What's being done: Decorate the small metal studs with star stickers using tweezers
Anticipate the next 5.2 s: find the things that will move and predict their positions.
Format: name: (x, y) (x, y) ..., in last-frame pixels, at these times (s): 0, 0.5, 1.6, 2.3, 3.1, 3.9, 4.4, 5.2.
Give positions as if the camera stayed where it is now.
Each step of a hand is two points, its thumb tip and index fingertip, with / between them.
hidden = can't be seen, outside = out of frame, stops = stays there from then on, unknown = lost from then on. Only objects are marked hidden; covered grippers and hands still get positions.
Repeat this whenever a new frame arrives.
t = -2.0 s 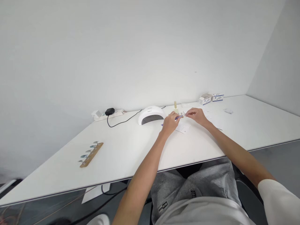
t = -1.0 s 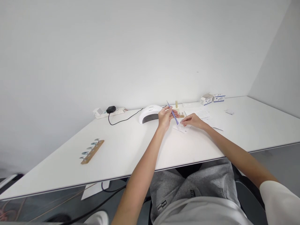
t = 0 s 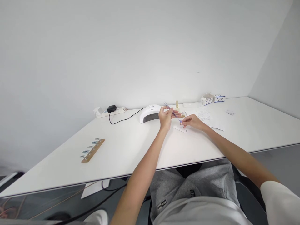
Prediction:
blue-purple tweezers: (173, 113) (172, 112) (173, 112) (173, 112) (175, 112) (169, 109) (173, 112) (166, 108)
small metal stud with nail tip: (181, 123) (182, 123) (181, 125) (182, 125) (182, 125) (181, 124) (181, 124) (177, 137)
left hand: (174, 106)/(169, 108) (172, 105)/(167, 107) (173, 106)/(169, 107) (173, 105)/(168, 107) (176, 107)/(171, 108) (170, 104)/(166, 106) (174, 106)/(169, 107) (168, 103)/(164, 105)
right hand: (181, 124)/(181, 124) (182, 123)/(181, 123) (182, 125)/(181, 126) (183, 125)/(182, 126) (182, 126)/(182, 127) (182, 125)/(181, 125) (182, 125)/(181, 125) (177, 139)/(177, 136)

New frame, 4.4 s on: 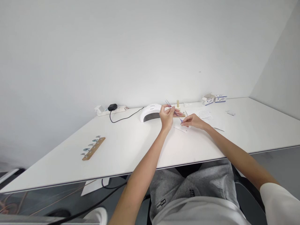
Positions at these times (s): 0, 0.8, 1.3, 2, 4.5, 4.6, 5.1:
blue-purple tweezers: (174, 111) (166, 107) (171, 110) (173, 110) (173, 112) (172, 112) (177, 114)
small metal stud with nail tip: (182, 124) (178, 137) (179, 136) (179, 134) stops
left hand: (175, 105)/(170, 107) (168, 102)/(164, 105) (172, 104)/(169, 105) (176, 106)/(171, 106) (176, 106)/(172, 107) (176, 106)/(172, 107) (182, 111)/(180, 114)
right hand: (182, 125)/(182, 125) (177, 139)/(178, 136) (179, 139)/(178, 136) (179, 137)/(179, 134) (232, 110)/(235, 108) (232, 106)/(235, 104) (186, 109)/(188, 108)

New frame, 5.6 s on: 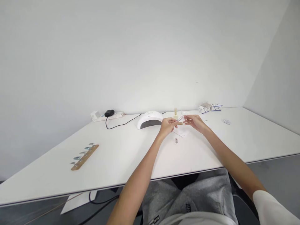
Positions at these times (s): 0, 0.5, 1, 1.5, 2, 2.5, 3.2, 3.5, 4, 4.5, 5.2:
right hand: (185, 115)/(184, 118) (185, 120)/(184, 119) (185, 119)/(184, 121) (190, 114)/(191, 116) (185, 121)/(185, 121) (187, 118)/(186, 121) (190, 114)/(194, 113) (218, 115)/(219, 113) (228, 121)/(228, 121) (229, 119)/(228, 119) (226, 121)/(223, 120)

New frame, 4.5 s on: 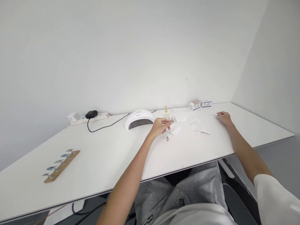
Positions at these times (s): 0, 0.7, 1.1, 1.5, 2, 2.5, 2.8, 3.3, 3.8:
blue-purple tweezers: (166, 123) (167, 123) (166, 122) (163, 119) (160, 119) (158, 122) stops
left hand: (173, 123)/(171, 125) (173, 123)/(171, 125) (173, 121)/(171, 123) (167, 117)/(165, 119) (164, 115)/(163, 117) (162, 115)/(163, 115) (162, 115)/(163, 116) (163, 115)/(163, 116) (161, 114)/(161, 114)
right hand: (218, 114)/(217, 114) (216, 117)/(213, 116) (218, 116)/(215, 116) (207, 114)/(204, 113) (171, 142)/(171, 138) (167, 141)/(168, 139) (166, 145)/(167, 143) (167, 144)/(167, 142) (187, 113)/(187, 114)

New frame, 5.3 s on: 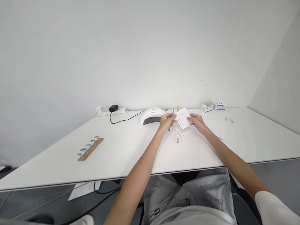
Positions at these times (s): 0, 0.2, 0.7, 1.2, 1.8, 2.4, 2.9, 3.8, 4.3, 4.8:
blue-purple tweezers: (171, 120) (172, 121) (171, 119) (172, 118) (176, 123) stops
left hand: (178, 114)/(175, 116) (178, 115)/(175, 118) (176, 114)/(176, 116) (178, 117)/(177, 118) (181, 121)/(180, 124) stops

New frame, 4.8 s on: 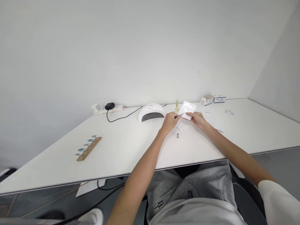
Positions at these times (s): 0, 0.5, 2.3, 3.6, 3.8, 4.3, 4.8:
blue-purple tweezers: (176, 117) (176, 117) (173, 115) (170, 113) (173, 114) (173, 117) (173, 118)
small metal stud with nail tip: (178, 135) (178, 135) (178, 135) (180, 125) (186, 119) (187, 117) (187, 117)
white star sticker sheet: (187, 110) (187, 110) (195, 113) (196, 114) hidden hidden hidden
left hand: (181, 116)/(180, 120) (181, 115)/(180, 120) (177, 112)/(177, 116) (174, 111)/(174, 112) (179, 112)/(178, 114) (180, 117)/(181, 117) (181, 117)/(182, 117)
right hand: (185, 113)/(187, 112) (185, 113)/(187, 112) (196, 114)/(199, 107) (181, 127)/(181, 127) (185, 120)/(186, 119) (186, 118)/(188, 117) (187, 117)/(188, 116)

